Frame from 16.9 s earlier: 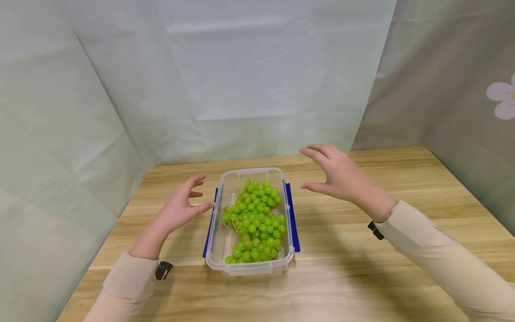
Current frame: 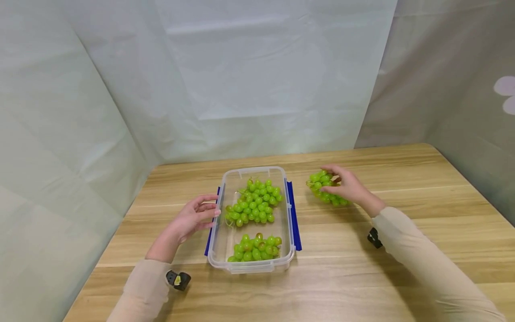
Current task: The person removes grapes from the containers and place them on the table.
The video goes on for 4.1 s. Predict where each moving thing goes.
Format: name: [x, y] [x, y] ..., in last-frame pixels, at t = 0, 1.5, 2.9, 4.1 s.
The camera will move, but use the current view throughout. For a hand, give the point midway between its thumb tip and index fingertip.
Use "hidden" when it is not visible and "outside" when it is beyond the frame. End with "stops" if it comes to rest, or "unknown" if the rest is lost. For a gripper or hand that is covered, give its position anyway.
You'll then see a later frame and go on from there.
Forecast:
bunch of green grapes: [326, 188] [317, 187] stops
right hand: [312, 179] [310, 180] [303, 177] [288, 190]

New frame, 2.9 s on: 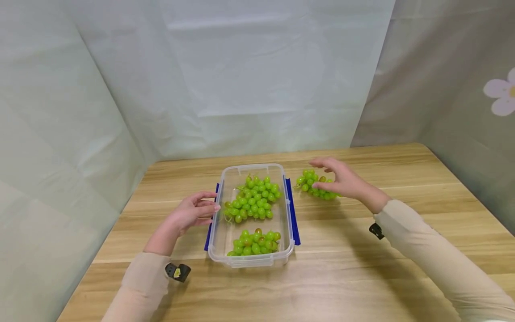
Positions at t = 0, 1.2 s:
right hand: [302, 174] [287, 186]

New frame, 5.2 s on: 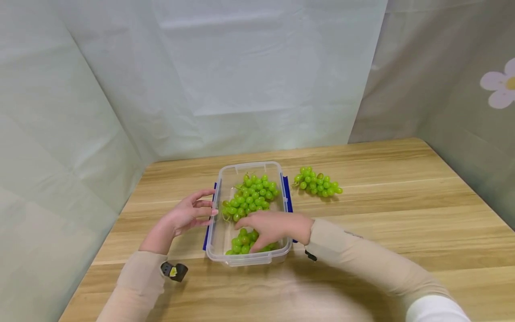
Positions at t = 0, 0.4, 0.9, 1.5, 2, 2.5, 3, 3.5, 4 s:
bunch of green grapes: [248, 242] [248, 242] [249, 242] [250, 241] [249, 240] [247, 239] [242, 238] stops

